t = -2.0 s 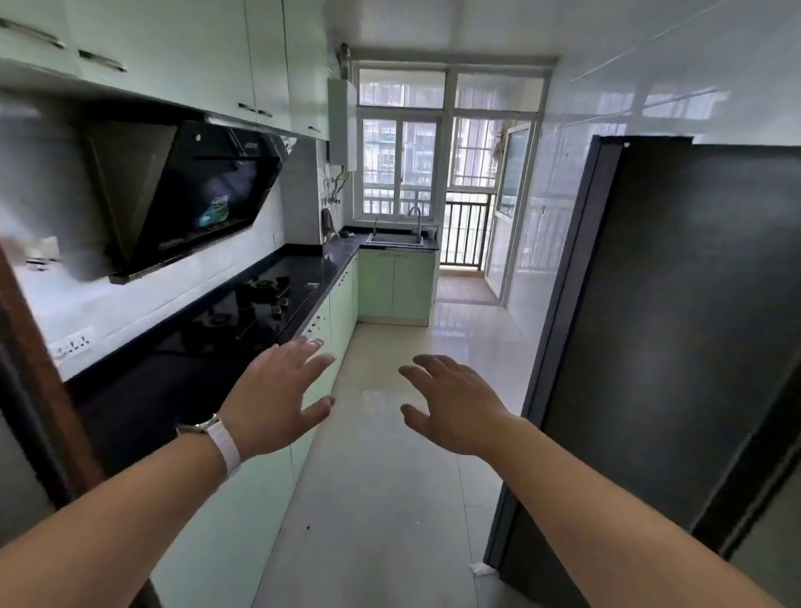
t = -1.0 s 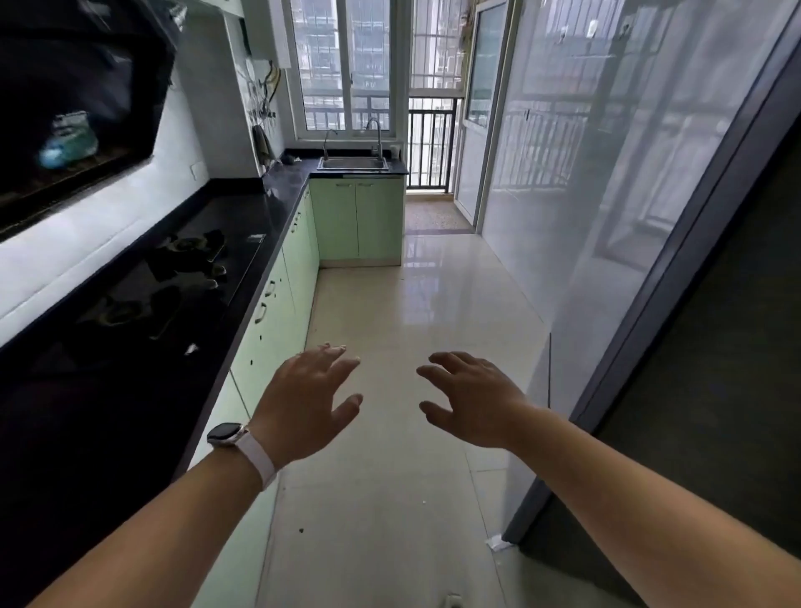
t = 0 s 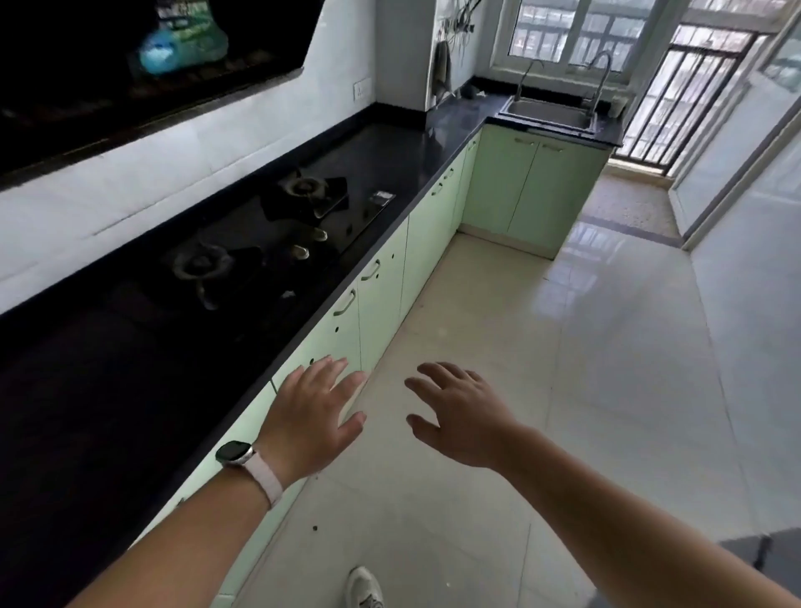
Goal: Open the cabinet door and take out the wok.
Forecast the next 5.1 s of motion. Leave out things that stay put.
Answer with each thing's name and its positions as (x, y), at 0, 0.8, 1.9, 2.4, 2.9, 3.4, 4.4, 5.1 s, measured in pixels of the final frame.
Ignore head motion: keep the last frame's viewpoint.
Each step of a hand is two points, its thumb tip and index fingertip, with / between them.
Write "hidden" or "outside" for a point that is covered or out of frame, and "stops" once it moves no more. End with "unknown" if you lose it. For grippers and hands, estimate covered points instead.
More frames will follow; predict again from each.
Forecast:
left hand: (358, 418)/(353, 386) (251, 386)/(231, 376) (181, 517)/(136, 504) (170, 511)/(128, 506) (166, 587)/(120, 600) (154, 600)/outside outside outside
right hand: (409, 422)/(411, 393) (292, 360)/(274, 344) (205, 484)/(155, 486) (209, 486)/(152, 491) (209, 485)/(154, 491) (211, 485)/(157, 492) (203, 502)/(149, 509) outside

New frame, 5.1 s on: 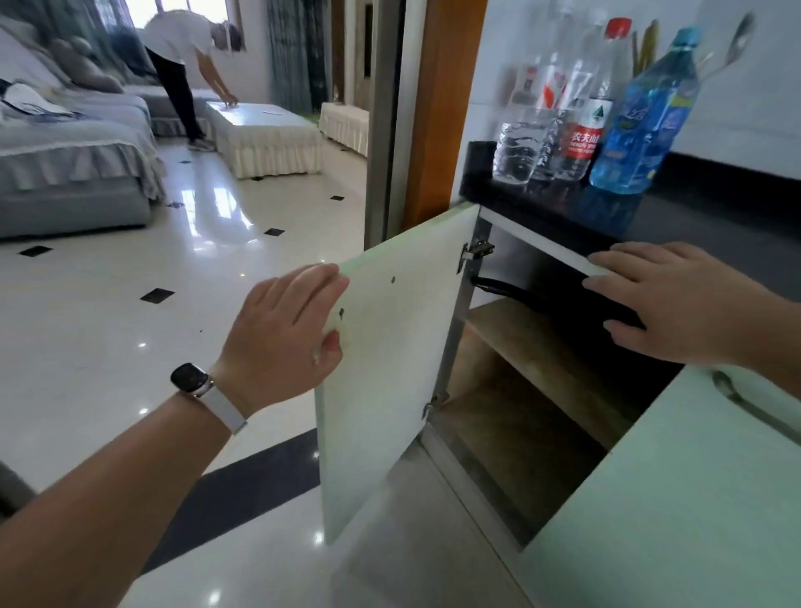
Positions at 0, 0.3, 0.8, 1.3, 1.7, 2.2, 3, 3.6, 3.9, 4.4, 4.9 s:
light green cabinet door: (392, 357) (374, 338) (364, 327) (355, 313) stops
black wok with long handle: (582, 328) (582, 328) (582, 328) (582, 328) (582, 328) (608, 340) (579, 318) (587, 334) (584, 333) (581, 331) (568, 335)
left hand: (328, 327)/(333, 276) (298, 299)/(300, 240) (301, 288)/(286, 216) (395, 310)/(405, 270) (511, 300)/(513, 271) (521, 312)/(508, 310) (510, 379)/(487, 391) (507, 415)/(491, 418) (516, 442)/(516, 424) (522, 384)/(527, 403) (549, 429)/(561, 427)
right hand: (615, 334)/(596, 286) (598, 324)/(579, 276) (589, 318)/(580, 286) (584, 305)/(563, 267) (586, 312)/(562, 279) (591, 317)/(566, 292) (572, 345)/(554, 317) (510, 396)/(500, 406) (503, 404)/(491, 407) (525, 409)/(515, 421) (533, 428)/(529, 447)

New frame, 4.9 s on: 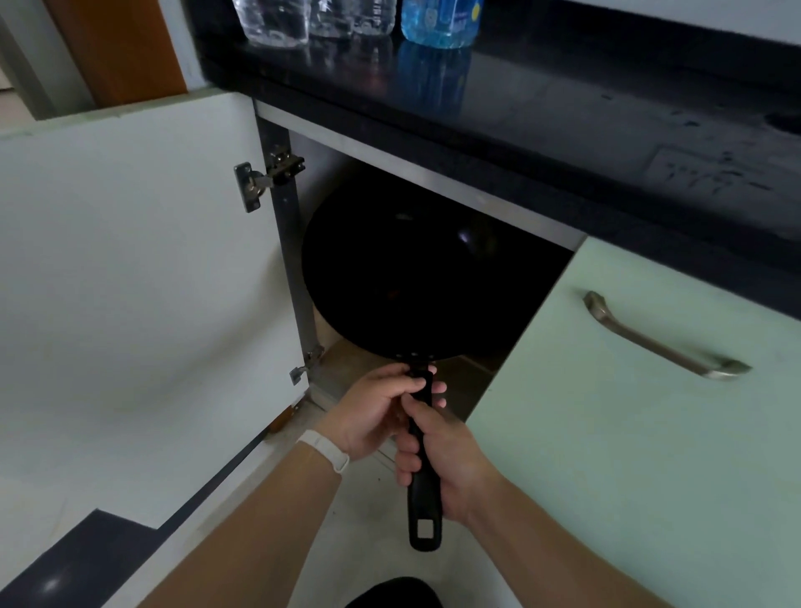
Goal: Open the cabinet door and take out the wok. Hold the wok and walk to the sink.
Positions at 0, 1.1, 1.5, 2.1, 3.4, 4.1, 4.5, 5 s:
black wok with long handle: (419, 263) (390, 522) outside hidden hidden hidden hidden hidden
left hand: (421, 386)/(434, 376) (468, 595)/(479, 561) outside unknown
right hand: (401, 397)/(400, 426) outside outside unknown

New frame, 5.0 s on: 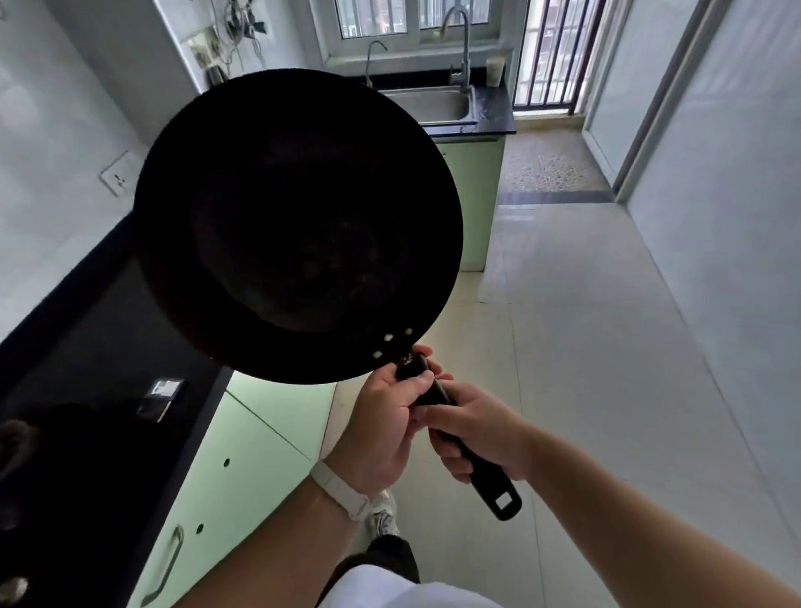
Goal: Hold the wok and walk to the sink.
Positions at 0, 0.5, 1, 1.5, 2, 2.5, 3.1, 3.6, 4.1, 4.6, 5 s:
black wok with long handle: (298, 227) (325, 129) (326, 94) (377, 65) (404, 47) (403, 62) (416, 81) (423, 88) (425, 98) stops
left hand: (428, 375)/(435, 355) (403, 230)/(408, 216) (388, 174)/(393, 164) (427, 127)/(430, 120) (447, 100)/(449, 94) (432, 97)/(435, 93) (438, 104)/(442, 104) (451, 111)/(455, 113) (457, 119)/(460, 121) (450, 123)/(452, 124) (424, 117)/(430, 114)
right hand: (414, 421)/(419, 423) (389, 254)/(390, 256) (376, 191)/(378, 194) (419, 139)/(422, 141) (439, 108)/(443, 111) (425, 101)/(428, 100) (429, 108)/(429, 111) (445, 113)/(445, 114) (453, 123)/(452, 126) (446, 126)/(446, 127) (441, 118)/(442, 119)

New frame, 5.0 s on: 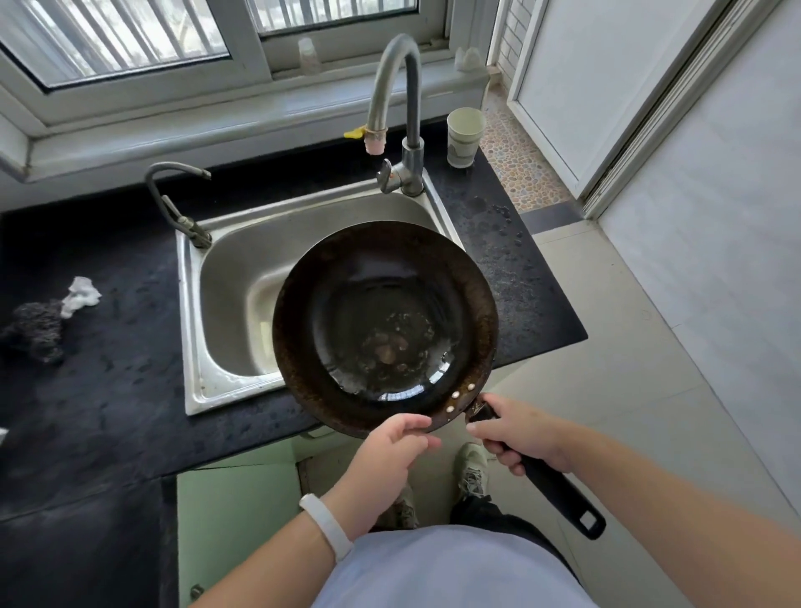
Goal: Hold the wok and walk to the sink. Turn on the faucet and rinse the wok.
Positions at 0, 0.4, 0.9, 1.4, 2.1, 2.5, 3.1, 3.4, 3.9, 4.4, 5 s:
black wok with long handle: (384, 330) (369, 318) (365, 292) (370, 258) (368, 268) (366, 273) (369, 278) (369, 276) (370, 271) (357, 282) (324, 288)
left hand: (420, 441)/(432, 424) (285, 388)/(274, 371) (270, 334)/(261, 299) (284, 308)/(273, 281) (281, 227)/(269, 209) (382, 158)/(381, 158) (391, 159)/(385, 171) (370, 176)/(368, 180) (341, 197)/(340, 190) (272, 263)/(269, 249) (227, 286)/(236, 274)
right hand: (466, 429)/(465, 421) (459, 439)/(453, 421) (457, 408)/(453, 395) (466, 334)/(451, 322) (469, 327)/(449, 313) (466, 333)/(445, 321) (464, 335)/(446, 326) (466, 335)/(446, 324) (466, 332)/(447, 322) (449, 335)/(437, 329) (433, 311)/(422, 311)

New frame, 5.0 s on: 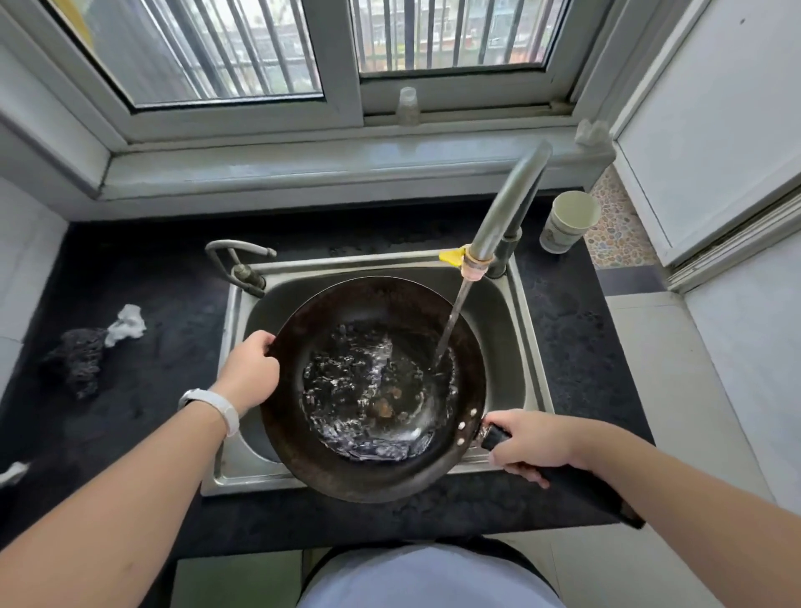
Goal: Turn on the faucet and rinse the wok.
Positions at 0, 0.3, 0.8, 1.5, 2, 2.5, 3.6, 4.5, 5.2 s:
black wok with long handle: (373, 389) (383, 387) (403, 392) (407, 399) (373, 382) (342, 370) (374, 324) (433, 374) (439, 397)
left hand: (269, 360)/(282, 345) (277, 369)/(294, 359) (300, 387)/(309, 374) (304, 383)/(316, 364) (270, 400)/(274, 373) (241, 405)/(235, 376) (282, 376)/(275, 351) (346, 381)/(343, 365) (345, 378)/(359, 357)
right hand: (495, 460)/(480, 444) (509, 424)/(502, 417) (532, 414)/(542, 414) (538, 428)/(547, 432) (494, 391)/(502, 388) (460, 368)/(468, 369) (490, 317)/(499, 312) (551, 374)/(571, 376) (570, 424)/(590, 417)

